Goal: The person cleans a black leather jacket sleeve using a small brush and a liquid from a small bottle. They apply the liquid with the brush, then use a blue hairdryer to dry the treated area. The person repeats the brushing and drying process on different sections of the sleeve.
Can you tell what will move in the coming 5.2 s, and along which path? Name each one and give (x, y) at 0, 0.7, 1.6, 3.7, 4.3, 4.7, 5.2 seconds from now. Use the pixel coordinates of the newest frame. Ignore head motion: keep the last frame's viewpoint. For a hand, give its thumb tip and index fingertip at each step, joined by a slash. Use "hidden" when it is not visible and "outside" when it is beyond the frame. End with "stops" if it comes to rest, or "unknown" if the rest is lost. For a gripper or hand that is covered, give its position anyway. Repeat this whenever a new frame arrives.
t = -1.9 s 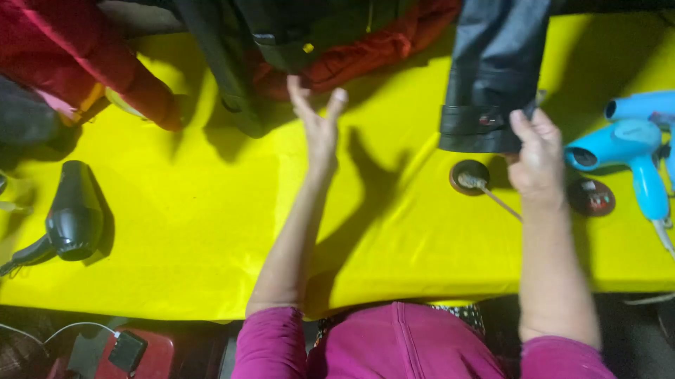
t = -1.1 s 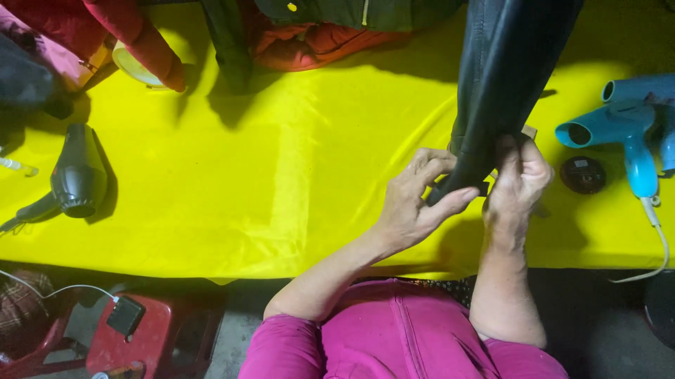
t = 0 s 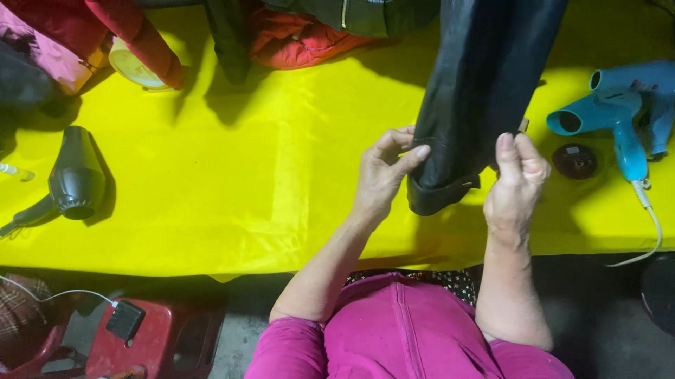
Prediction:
black leather jacket sleeve: (485, 89) (472, 89) (508, 24) (470, 47) (456, 47) (449, 72) (469, 57)
left hand: (425, 148)/(421, 140) (427, 148)/(423, 139) outside outside (451, 43)/(447, 30) (422, 68)/(418, 46) (450, 143)/(424, 114)
right hand: (507, 141)/(493, 155) (473, 147)/(476, 142) (543, 71)/(548, 46) (522, 32)/(510, 23) (453, 105)/(455, 98) (450, 119)/(460, 113) (492, 71)/(505, 37)

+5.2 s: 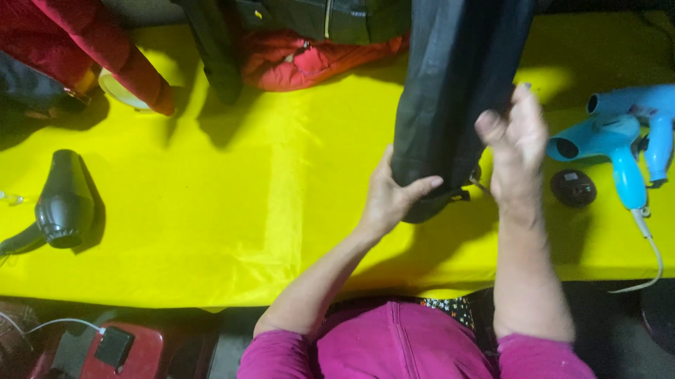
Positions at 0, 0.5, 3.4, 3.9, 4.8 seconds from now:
black leather jacket sleeve: (459, 95) (466, 70) (399, 89) (430, 104) (414, 121)
left hand: (440, 181)/(414, 149) (431, 22)/outside unknown
right hand: (480, 116)/(494, 79) (479, 66)/(477, 67) (402, 85)/(438, 47) (444, 124)/(457, 108) (425, 149)/(438, 163)

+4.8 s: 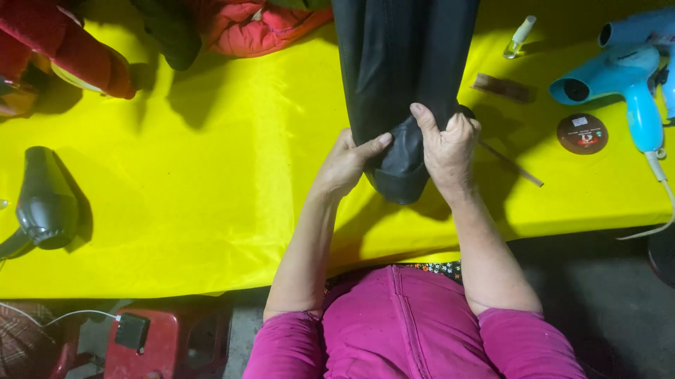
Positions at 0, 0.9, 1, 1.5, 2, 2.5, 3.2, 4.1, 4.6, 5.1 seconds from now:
black leather jacket sleeve: (403, 74) (351, 81) (365, 81) (393, 83) (410, 74) (406, 85) (407, 94) (401, 95) (398, 97) (413, 101)
small wooden-handled brush: (504, 160) (481, 132) (476, 135) (511, 116) (404, 121) (468, 137) (459, 172) (463, 173) (471, 184) (471, 169)
left hand: (394, 134)/(395, 117) (338, 115)/(344, 115) (347, 118)/(352, 121) (363, 120)/(374, 119) (380, 133)/(399, 133) (389, 160)/(394, 144) (386, 172)/(394, 148) (385, 161)/(389, 142) (385, 160)/(387, 137) (392, 176)/(401, 150)
right hand: (418, 106)/(434, 120) (499, 144)/(500, 136) (494, 145)/(495, 136) (528, 138)/(528, 127) (419, 147)/(412, 159) (469, 164)/(473, 155) (487, 194)/(480, 182) (494, 200)/(482, 186) (502, 205)/(489, 194) (499, 192)/(489, 181)

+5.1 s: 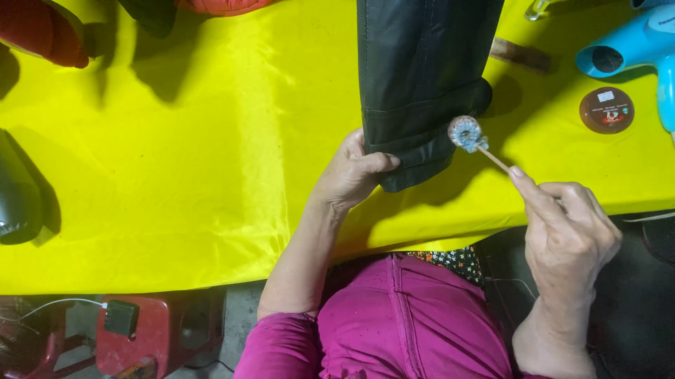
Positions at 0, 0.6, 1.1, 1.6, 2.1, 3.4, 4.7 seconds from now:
black leather jacket sleeve: (424, 72) (429, 70) (427, 69) (427, 67) (435, 68) (397, 65) outside
small wooden-handled brush: (489, 156) (437, 164) (425, 166) (442, 162) (455, 154) (520, 125) (479, 68)
left hand: (397, 163)/(407, 131) (401, 173)/(409, 144) (399, 177)/(411, 143) (397, 173)/(404, 137) (399, 173)/(406, 144) (382, 151)/(380, 105) (398, 167)/(415, 116)
right hand: (519, 181)/(510, 170) (481, 184)/(464, 174) (475, 188)/(459, 179) (487, 185)/(474, 172) (492, 181)/(485, 167) (544, 154)/(540, 142) (577, 92)/(514, 79)

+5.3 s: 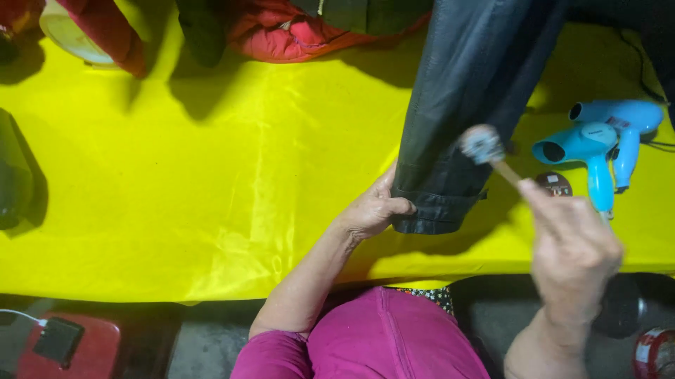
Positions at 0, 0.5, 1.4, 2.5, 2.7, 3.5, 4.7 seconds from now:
black leather jacket sleeve: (472, 93) (471, 94) (518, 45) (485, 72) (493, 73) (483, 68) (496, 65)
small wooden-handled brush: (503, 168) (463, 190) (523, 191) (467, 164) (511, 141) (527, 151) (493, 181)
left hand: (417, 202)/(422, 150) (421, 205)/(428, 165) (478, 93)/(449, 96) (416, 94)/(453, 92) (419, 96)/(454, 95) (414, 89)/(455, 90) (447, 86)/(448, 77)
right hand: (529, 198)/(526, 181) (502, 221)/(500, 200) (541, 229)/(549, 207) (513, 194)/(507, 176) (542, 183)/(537, 164) (555, 192)/(553, 172) (502, 194)/(510, 211)

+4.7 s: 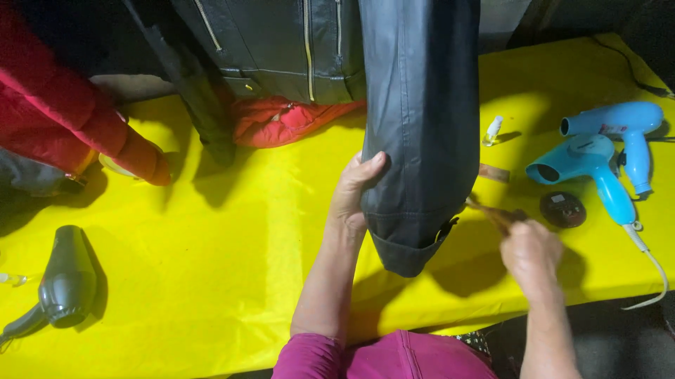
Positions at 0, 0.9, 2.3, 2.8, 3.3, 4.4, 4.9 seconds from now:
black leather jacket sleeve: (422, 121) (408, 122) (408, 118) (417, 120) (418, 123) (386, 130) (393, 131)
small wooden-handled brush: (485, 210) (497, 166) (448, 183) (421, 179) (448, 158) (496, 176) (472, 211)
left hand: (380, 148)/(392, 135) (364, 167)/(374, 164) (393, 180)/(398, 157) (398, 192)/(393, 150) (387, 182)/(390, 146) (362, 176)/(364, 150) (358, 173)/(361, 142)
right hand: (496, 221)/(512, 236) (527, 197)/(524, 182) (499, 200)/(481, 190) (480, 191)/(453, 178) (493, 178)/(482, 162) (523, 195)/(510, 178) (494, 224)/(488, 225)

